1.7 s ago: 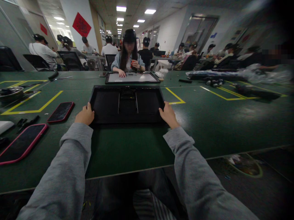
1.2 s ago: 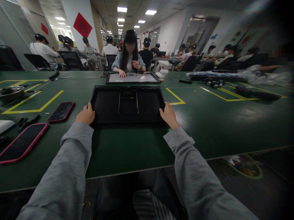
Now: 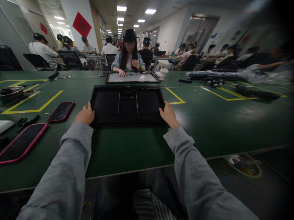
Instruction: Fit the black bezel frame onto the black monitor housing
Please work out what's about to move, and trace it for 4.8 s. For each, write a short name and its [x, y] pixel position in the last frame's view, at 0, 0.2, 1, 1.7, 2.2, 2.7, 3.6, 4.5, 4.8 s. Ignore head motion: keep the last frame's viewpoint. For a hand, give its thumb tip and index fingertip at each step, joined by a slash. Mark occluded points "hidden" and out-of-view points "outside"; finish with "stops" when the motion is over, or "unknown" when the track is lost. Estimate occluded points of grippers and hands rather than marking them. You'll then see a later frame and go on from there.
black monitor bezel frame: [128, 105] [128, 104] [128, 105] [128, 104] [128, 105] [128, 105] [128, 97] [128, 88] [128, 88]
left hand: [95, 110]/[89, 103] [95, 110]/[89, 103] [94, 111]/[89, 103] [94, 110]/[89, 103] [92, 111]/[89, 103] [91, 111]/[89, 103] [86, 104]/[87, 94] [80, 99]/[76, 90] [81, 99]/[77, 90]
right hand: [161, 108]/[164, 102] [161, 108]/[164, 102] [160, 109]/[165, 102] [160, 109]/[165, 102] [165, 109]/[164, 102] [167, 109]/[165, 102] [170, 104]/[170, 96] [174, 100]/[179, 89] [176, 101]/[180, 89]

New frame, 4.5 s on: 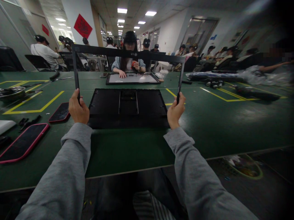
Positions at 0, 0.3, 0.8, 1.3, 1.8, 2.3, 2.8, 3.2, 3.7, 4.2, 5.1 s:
black monitor bezel frame: [128, 89] [129, 89] [129, 90] [129, 91] [129, 93] [129, 93] [129, 97] [129, 98] [129, 99] [128, 104] [128, 106]
left hand: [81, 99]/[78, 90] [82, 100]/[78, 90] [82, 100]/[80, 91] [83, 101]/[82, 92] [84, 101]/[84, 93] [85, 102]/[87, 96] [87, 104]/[91, 99] [89, 105]/[93, 101] [89, 105]/[91, 101] [91, 108]/[90, 103] [91, 109]/[89, 103]
right hand: [174, 101]/[179, 90] [176, 102]/[180, 90] [176, 102]/[179, 91] [175, 102]/[178, 91] [174, 102]/[177, 93] [173, 102]/[175, 94] [171, 104]/[172, 96] [171, 105]/[171, 97] [171, 105]/[170, 98] [168, 108]/[167, 102] [166, 109]/[165, 103]

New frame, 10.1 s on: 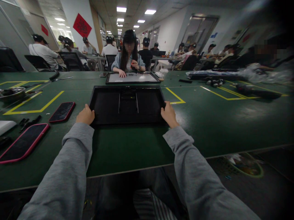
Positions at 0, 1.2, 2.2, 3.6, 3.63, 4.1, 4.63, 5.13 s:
black monitor bezel frame: [128, 106] [128, 105] [128, 106] [128, 106] [128, 106] [128, 104] [129, 84] [129, 80]
left hand: [94, 111]/[86, 105] [94, 111]/[86, 105] [94, 111]/[86, 105] [94, 112]/[87, 106] [93, 112]/[87, 107] [89, 109]/[86, 105] [78, 99]/[69, 91] [75, 99]/[65, 89]
right hand: [163, 108]/[164, 102] [161, 109]/[165, 102] [160, 109]/[165, 103] [161, 110]/[163, 104] [161, 110]/[163, 104] [168, 110]/[165, 102] [182, 98]/[191, 85] [184, 99]/[193, 86]

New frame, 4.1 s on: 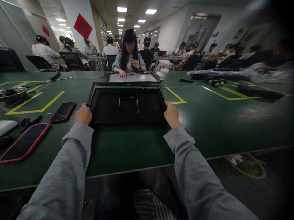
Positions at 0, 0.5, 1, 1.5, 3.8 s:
black monitor bezel frame: [128, 104] [129, 84] [129, 80] [128, 81] [128, 93]
left hand: [89, 109]/[87, 105] [78, 99]/[70, 91] [75, 99]/[66, 90] unknown
right hand: [169, 111]/[165, 102] [182, 98]/[192, 85] [184, 99]/[193, 86] [182, 97]/[191, 84] [173, 100]/[174, 92]

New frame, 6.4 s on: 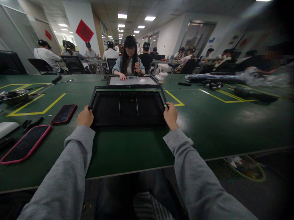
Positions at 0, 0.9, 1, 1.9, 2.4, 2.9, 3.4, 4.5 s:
black monitor bezel frame: [129, 106] [129, 107] [129, 107] [129, 107] [129, 107] [129, 107] [129, 107] [129, 92]
left hand: [91, 111]/[88, 106] [92, 111]/[88, 107] [92, 111]/[88, 107] [92, 112]/[89, 107] [92, 112]/[89, 107] [92, 112]/[89, 107] [92, 112]/[89, 107] [83, 103]/[76, 94]
right hand: [167, 109]/[166, 103] [167, 109]/[166, 103] [167, 109]/[166, 103] [167, 109]/[165, 104] [167, 109]/[165, 104] [167, 109]/[165, 104] [167, 109]/[166, 104] [176, 102]/[180, 92]

